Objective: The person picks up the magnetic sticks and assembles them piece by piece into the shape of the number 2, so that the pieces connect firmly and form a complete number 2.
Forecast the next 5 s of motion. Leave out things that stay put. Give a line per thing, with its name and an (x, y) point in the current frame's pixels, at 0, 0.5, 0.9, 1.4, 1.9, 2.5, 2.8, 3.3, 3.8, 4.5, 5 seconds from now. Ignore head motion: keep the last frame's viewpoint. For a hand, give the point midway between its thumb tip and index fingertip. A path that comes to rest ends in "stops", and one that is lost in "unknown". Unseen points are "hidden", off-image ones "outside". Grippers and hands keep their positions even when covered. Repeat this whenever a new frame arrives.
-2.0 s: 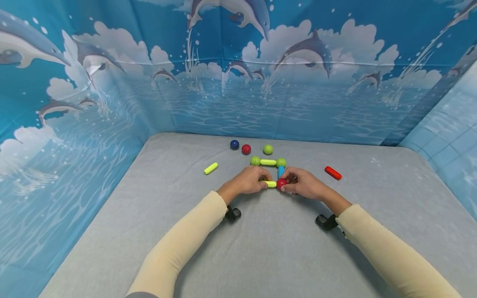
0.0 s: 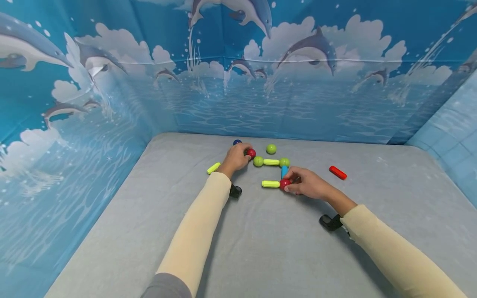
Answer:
red magnetic ball: (251, 154) (248, 154) (248, 156) (239, 149) (243, 181) (246, 184) (248, 182) (256, 183) stops
left hand: (259, 152) (256, 152) (257, 154) (249, 149) (252, 181) (256, 184) (257, 182) (265, 182) (266, 182) (266, 181) (244, 168)

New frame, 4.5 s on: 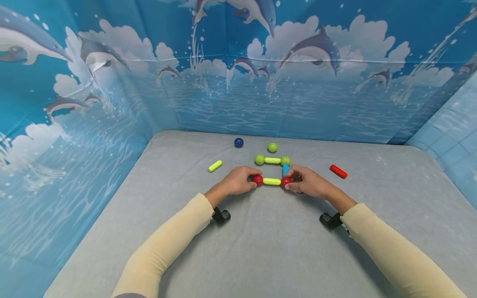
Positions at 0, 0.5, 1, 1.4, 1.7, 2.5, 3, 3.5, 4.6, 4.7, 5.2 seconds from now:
yellow-green magnetic stick: (215, 166) (215, 166) (215, 166) (215, 166) (216, 166) (216, 169) (217, 170) (224, 183) (254, 189) stops
left hand: (266, 179) (245, 166) (219, 155) (220, 158) (224, 163) (227, 166) (227, 169) (235, 180) (261, 185) stops

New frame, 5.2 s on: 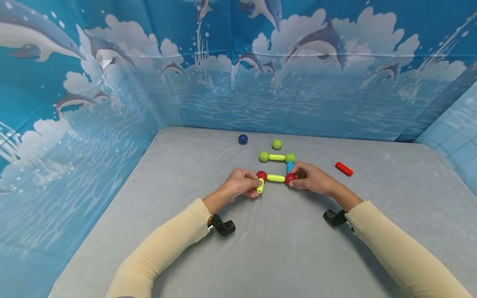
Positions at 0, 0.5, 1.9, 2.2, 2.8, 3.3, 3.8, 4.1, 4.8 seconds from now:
green magnetic ball: (277, 144) (277, 144) (277, 144) (277, 144) (277, 144) (279, 148) (281, 148) (286, 144) (301, 166)
right hand: (297, 180) (298, 180) (298, 178) (298, 163) (286, 143) (286, 148) (287, 148) (291, 144) (305, 168)

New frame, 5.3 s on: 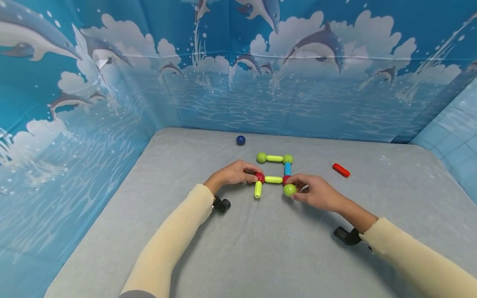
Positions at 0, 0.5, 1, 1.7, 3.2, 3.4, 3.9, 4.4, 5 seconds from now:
green magnetic ball: (290, 190) (278, 205) (264, 205) (258, 206) stops
left hand: (267, 176) (267, 176) (267, 177) (267, 177) (264, 174) (261, 179) (260, 199) (262, 207) (263, 206)
right hand: (296, 190) (286, 206) (274, 207) (268, 207) (287, 196) (314, 186) (353, 172) stops

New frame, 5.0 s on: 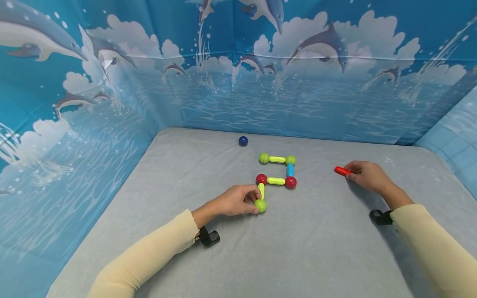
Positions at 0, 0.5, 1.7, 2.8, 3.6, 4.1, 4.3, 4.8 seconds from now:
red magnetic stick: (344, 172) (345, 173) (295, 202) (277, 207) stops
left hand: (267, 206) (267, 206) (266, 207) (266, 207) (267, 207) (258, 199) (249, 189) (235, 165)
right hand: (353, 174) (353, 174) (304, 204) (285, 210) (286, 210) (303, 183) (308, 167) (299, 158)

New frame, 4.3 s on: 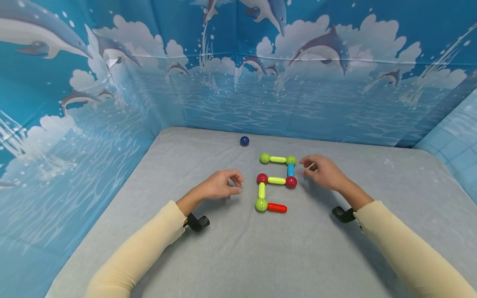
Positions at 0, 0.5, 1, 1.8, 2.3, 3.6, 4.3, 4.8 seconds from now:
dark blue magnetic ball: (244, 142) (244, 142) (244, 142) (246, 142) (246, 145) (291, 200) (292, 208) (292, 210)
left hand: (249, 188) (236, 164) (240, 141) (252, 141) (252, 144) (299, 200) (298, 208) (300, 208)
right hand: (308, 168) (299, 159) stops

